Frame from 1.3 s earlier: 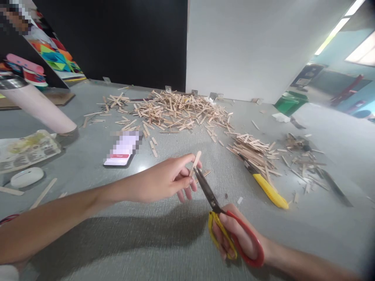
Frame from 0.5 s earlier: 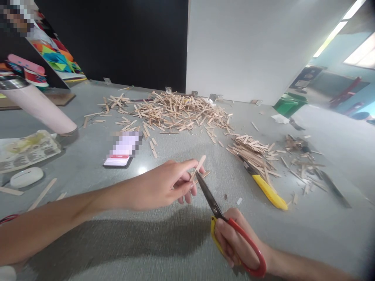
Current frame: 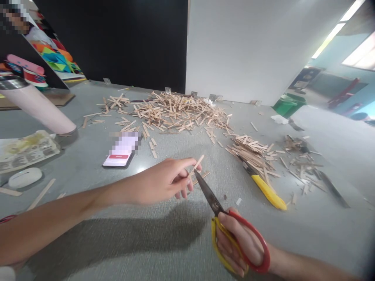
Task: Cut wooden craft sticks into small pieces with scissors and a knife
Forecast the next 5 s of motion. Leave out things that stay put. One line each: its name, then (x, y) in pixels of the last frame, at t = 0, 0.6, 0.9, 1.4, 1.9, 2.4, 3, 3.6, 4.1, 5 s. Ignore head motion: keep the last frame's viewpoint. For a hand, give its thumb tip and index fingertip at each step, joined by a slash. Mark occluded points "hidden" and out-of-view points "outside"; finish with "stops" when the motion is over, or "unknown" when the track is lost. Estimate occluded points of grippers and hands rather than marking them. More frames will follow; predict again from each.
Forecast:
red and yellow scissors: (221, 214) (219, 202) (217, 200) (217, 205) (216, 206) (216, 206) (217, 204) (219, 197) (217, 198) (216, 199)
notched wooden craft stick: (193, 169) (186, 158) (188, 160) (188, 161) (191, 167) (193, 165) (191, 162) (197, 204) stops
left hand: (196, 179)/(201, 176) (182, 165)/(190, 164) (188, 161)/(185, 170) (187, 161)/(184, 166) (195, 162)/(186, 178) (196, 164)/(194, 177) (191, 163)/(194, 164) (193, 196)/(194, 208) (201, 203)/(193, 211) (200, 199)/(192, 209)
right hand: (216, 211)/(230, 255) (217, 197)/(229, 232) (216, 197)/(226, 231) (213, 203)/(224, 236) (212, 204)/(223, 238) (212, 204)/(223, 237) (214, 201)/(221, 235) (213, 201)/(216, 226) (208, 207)/(214, 230) (207, 210)/(214, 231)

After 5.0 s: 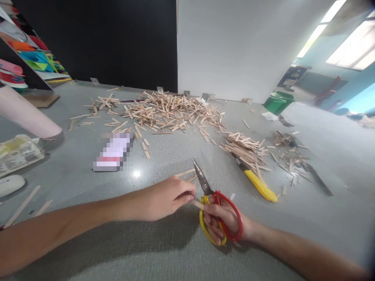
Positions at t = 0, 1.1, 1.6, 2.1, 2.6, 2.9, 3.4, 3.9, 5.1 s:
notched wooden craft stick: (193, 202) (194, 202) (194, 205) (193, 208) (191, 212) (191, 214) (192, 214) stops
left hand: (194, 197)/(187, 207) (178, 203)/(187, 209) (192, 196)/(190, 207) (187, 205)/(188, 215) (186, 210)/(187, 219) (184, 211)/(184, 222) (187, 214)/(184, 219) (185, 217)/(185, 218) (186, 209)/(183, 216)
right hand: (201, 207)/(209, 227) (202, 207)/(212, 226) (202, 207)/(210, 227) (201, 209)/(210, 230) (202, 210)/(210, 229) (201, 211)/(210, 229) (200, 209)/(211, 230) (200, 209)/(212, 231) (201, 215)/(212, 232)

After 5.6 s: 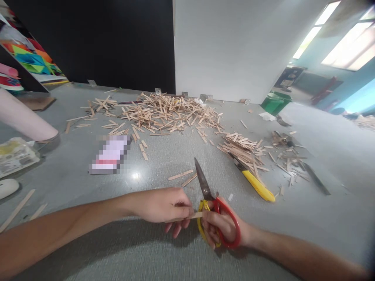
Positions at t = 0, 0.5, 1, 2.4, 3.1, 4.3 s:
notched wooden craft stick: (192, 215) (186, 215) (184, 221) (188, 221) (186, 226) (185, 231)
left hand: (196, 217)/(182, 231) (189, 216)/(182, 223) (183, 222)/(178, 225) (186, 226)/(183, 223) (182, 229)/(181, 229) (179, 229)/(185, 239)

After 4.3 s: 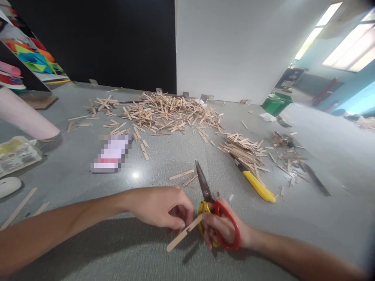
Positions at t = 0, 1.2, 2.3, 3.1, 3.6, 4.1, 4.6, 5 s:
notched wooden craft stick: (186, 231) (185, 164) (185, 165) (183, 159) (184, 161) stops
left hand: (180, 229)/(186, 238) (189, 172)/(190, 172) (188, 173)/(187, 176) (187, 164)/(183, 168) (186, 162)/(183, 169) (186, 168)/(187, 169) (183, 167)/(187, 167) (183, 168)/(187, 167)
right hand: (198, 217)/(213, 239) (206, 207)/(206, 236) (202, 209)/(218, 241) (210, 204)/(213, 234) (211, 209)/(211, 239) (208, 208)/(214, 238) (209, 205)/(219, 234) (208, 203)/(219, 232)

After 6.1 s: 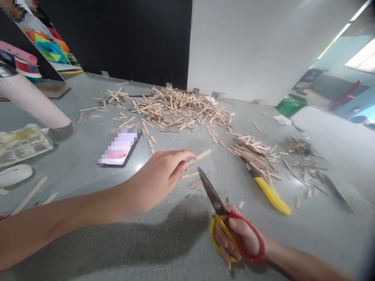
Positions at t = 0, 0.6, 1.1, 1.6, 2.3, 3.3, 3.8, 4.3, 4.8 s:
notched wooden craft stick: (194, 160) (198, 165) (197, 166) (196, 168) (196, 167) (195, 168) stops
left hand: (186, 161)/(195, 160) (190, 164)/(195, 169) (187, 164)/(193, 171) (186, 165)/(192, 172) (188, 166)/(191, 173) (188, 167)/(191, 175) (189, 169)/(189, 177) stops
right hand: (227, 217)/(223, 248) (221, 213)/(224, 249) (219, 212)/(225, 247) (218, 213)/(226, 248) (217, 213)/(226, 248) (220, 219)/(223, 248) (218, 217)/(226, 247) (217, 216)/(227, 246) (217, 213)/(228, 245)

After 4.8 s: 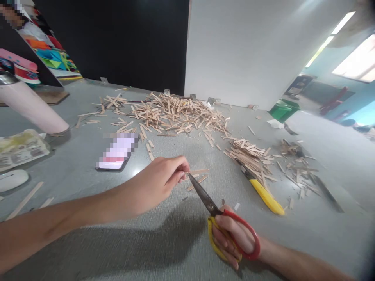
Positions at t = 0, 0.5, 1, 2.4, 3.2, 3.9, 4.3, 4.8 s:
notched wooden craft stick: (190, 173) (188, 172) (189, 171) (191, 171) (186, 165) (191, 171) stops
left hand: (184, 171)/(184, 178) (184, 175)/(184, 178) (190, 174)/(186, 178) (191, 176)/(191, 175) (191, 167)/(193, 157) (195, 179)/(191, 175) (194, 178)/(190, 173) (194, 181)/(190, 177)
right hand: (213, 215)/(224, 247) (213, 214)/(226, 246) (213, 211)/(221, 245) (215, 207)/(220, 245) (226, 207)/(219, 244) (216, 213)/(217, 252) (216, 213)/(218, 252) (213, 214)/(220, 254)

